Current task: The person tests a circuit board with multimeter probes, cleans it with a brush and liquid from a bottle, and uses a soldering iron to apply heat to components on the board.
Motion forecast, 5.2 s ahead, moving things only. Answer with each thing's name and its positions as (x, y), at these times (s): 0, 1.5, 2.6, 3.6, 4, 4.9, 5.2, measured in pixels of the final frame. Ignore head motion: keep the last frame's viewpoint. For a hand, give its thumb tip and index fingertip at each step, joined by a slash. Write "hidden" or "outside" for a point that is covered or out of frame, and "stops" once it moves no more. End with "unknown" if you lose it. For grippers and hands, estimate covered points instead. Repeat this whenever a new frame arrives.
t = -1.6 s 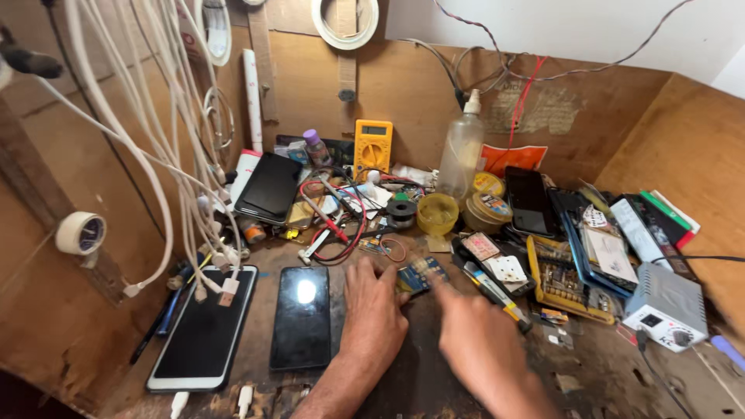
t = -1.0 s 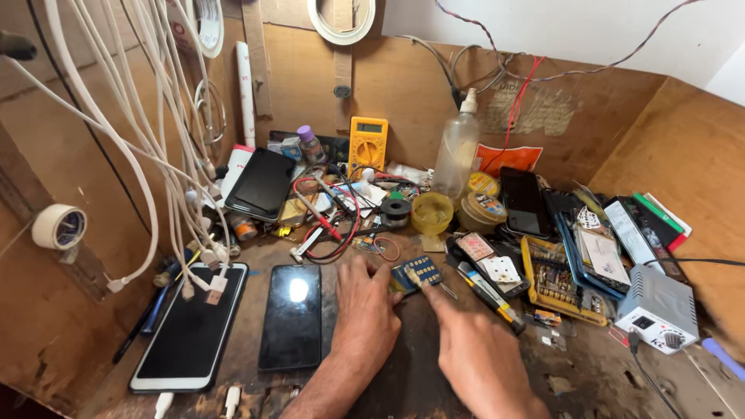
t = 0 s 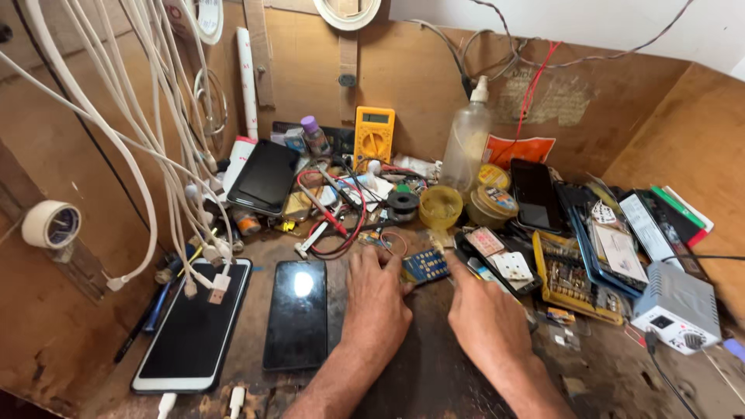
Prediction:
small cleaning brush: (443, 246) (452, 261) (447, 271) (443, 250) (423, 257) (421, 263) (418, 271)
right hand: (454, 296)/(445, 259) (471, 311)/(459, 274) (472, 313)/(462, 270) (454, 296)/(441, 258) (449, 293)/(435, 258) (450, 302)/(439, 264) (448, 307)/(433, 266)

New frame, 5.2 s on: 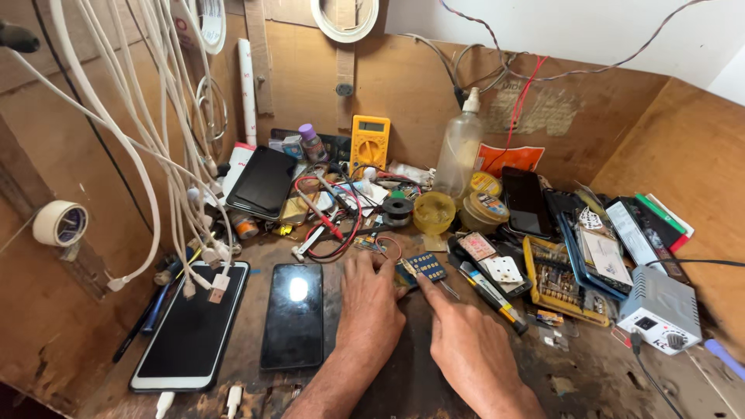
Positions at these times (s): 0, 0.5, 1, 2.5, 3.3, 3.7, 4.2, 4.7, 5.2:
small cleaning brush: (412, 270) (426, 263) (403, 256) (446, 273) (435, 276) (443, 270) (447, 271) (439, 254) (460, 249)
left hand: (397, 293)/(394, 254) (399, 293)/(394, 247) (400, 294)/(387, 240) (397, 290)/(385, 243) (395, 293)/(387, 248) (395, 292)/(387, 250) (397, 294)/(388, 252) (394, 295)/(390, 254) (389, 260)/(384, 270)
right hand: (441, 305)/(426, 265) (443, 306)/(436, 266) (432, 304)/(418, 266) (466, 318)/(454, 279) (466, 320)/(456, 276) (461, 313)/(456, 278) (460, 316)/(454, 279) (449, 299)/(438, 264) (466, 288)/(469, 258)

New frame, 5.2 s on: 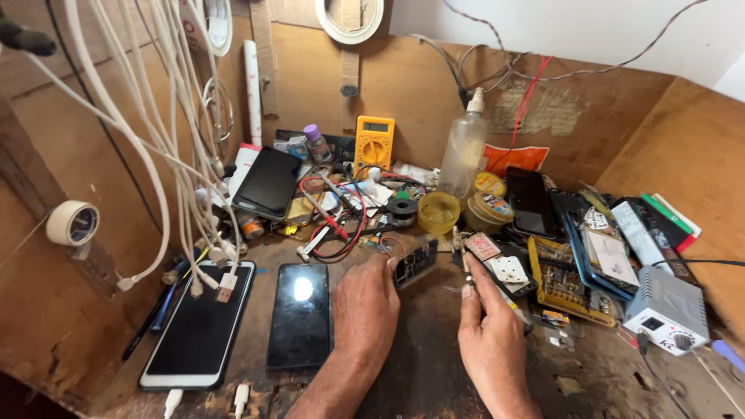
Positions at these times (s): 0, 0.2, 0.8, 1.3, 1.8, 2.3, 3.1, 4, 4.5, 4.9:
small cleaning brush: (461, 251) (456, 250) (453, 253) (431, 266) (422, 259) (423, 259) (427, 261) (423, 274) (422, 277) (423, 266)
left hand: (390, 263)/(385, 273) (385, 261)/(383, 262) (399, 290)/(388, 263) (400, 290)/(390, 262) (404, 289)/(396, 266) (401, 287)/(395, 263) (403, 290)/(397, 266) (401, 290)/(395, 268) (401, 289)/(395, 267) (398, 291)/(392, 258)
right hand: (467, 291)/(471, 260) (464, 291)/(468, 258) (463, 290)/(465, 259) (449, 303)/(441, 273) (447, 295)/(434, 264) (452, 293)/(437, 263) (455, 300)/(446, 265) (454, 312)/(439, 274) (446, 314)/(432, 276) (446, 309)/(436, 272)

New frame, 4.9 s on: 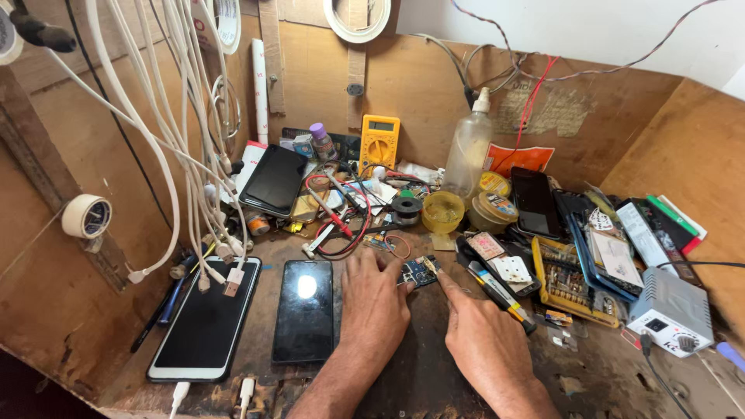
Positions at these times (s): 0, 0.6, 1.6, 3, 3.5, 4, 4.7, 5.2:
small cleaning brush: (432, 267) (428, 266) (405, 264) (425, 271) (425, 274) (421, 277) (411, 269) (409, 264)
left hand: (406, 290)/(401, 258) (401, 294)/(377, 235) (404, 298)/(369, 239) (393, 288)/(381, 237) (398, 286)/(390, 243) (400, 288)/(389, 240) (400, 290)/(390, 246) (400, 288)/(385, 246)
right hand: (454, 309)/(444, 273) (444, 308)/(432, 272) (431, 307)/(416, 269) (446, 317)/(427, 277) (445, 314)/(432, 274) (446, 313)/(431, 273) (442, 308)/(428, 271) (441, 302)/(427, 267)

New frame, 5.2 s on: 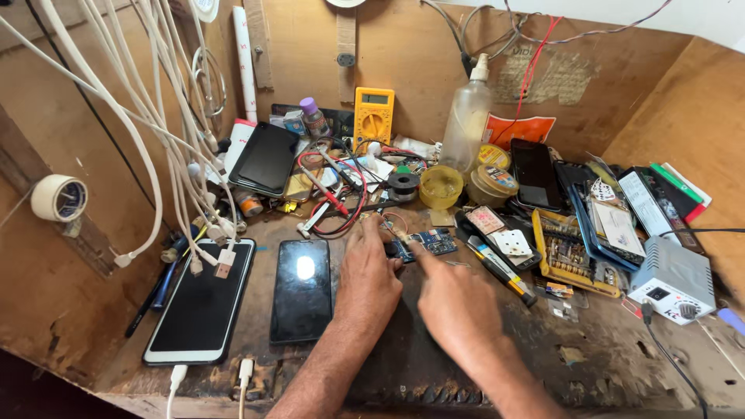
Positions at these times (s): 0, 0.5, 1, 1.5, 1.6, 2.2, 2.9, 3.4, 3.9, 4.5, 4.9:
small cleaning brush: (405, 239) (413, 236) (416, 236) (402, 241) (419, 234) (407, 251) (422, 256) (434, 253) (440, 248) (451, 246) (459, 238)
left hand: (397, 263)/(380, 221) (394, 264)/(385, 226) (391, 266)/(383, 231) (394, 265)/(384, 229) (393, 266)/(382, 230) (395, 262)/(379, 218) (395, 267)/(381, 223) (396, 265)/(383, 222) (414, 265)/(407, 226) (405, 268)/(402, 226) (404, 266)/(401, 226)
right hand: (439, 276)/(424, 241) (434, 278)/(419, 240) (438, 275)/(423, 238) (434, 279)/(422, 245) (437, 277)/(426, 247) (445, 285)/(432, 249) (454, 292)/(441, 257) (463, 287)/(455, 256) (462, 288)/(451, 255) (470, 276)/(458, 246) (475, 278)/(465, 249)

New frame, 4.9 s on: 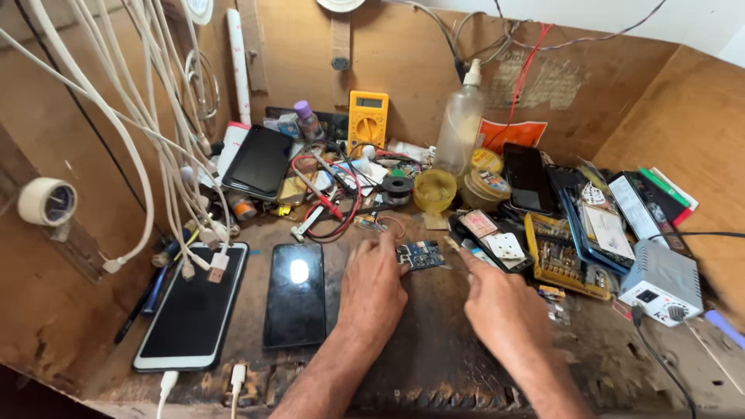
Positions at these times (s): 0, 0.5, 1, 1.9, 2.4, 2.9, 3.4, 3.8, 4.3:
small cleaning brush: (454, 244) (451, 252) (459, 248) (456, 247) (417, 261) (442, 257) (460, 246) (436, 254) (448, 251)
right hand: (470, 285)/(460, 255) (472, 288)/(463, 258) (472, 283)/(468, 251) (471, 284)/(465, 251) (451, 299)/(438, 260) (462, 307)/(448, 266) (481, 288)/(475, 260) (458, 296)/(445, 262) (470, 293)/(458, 254)

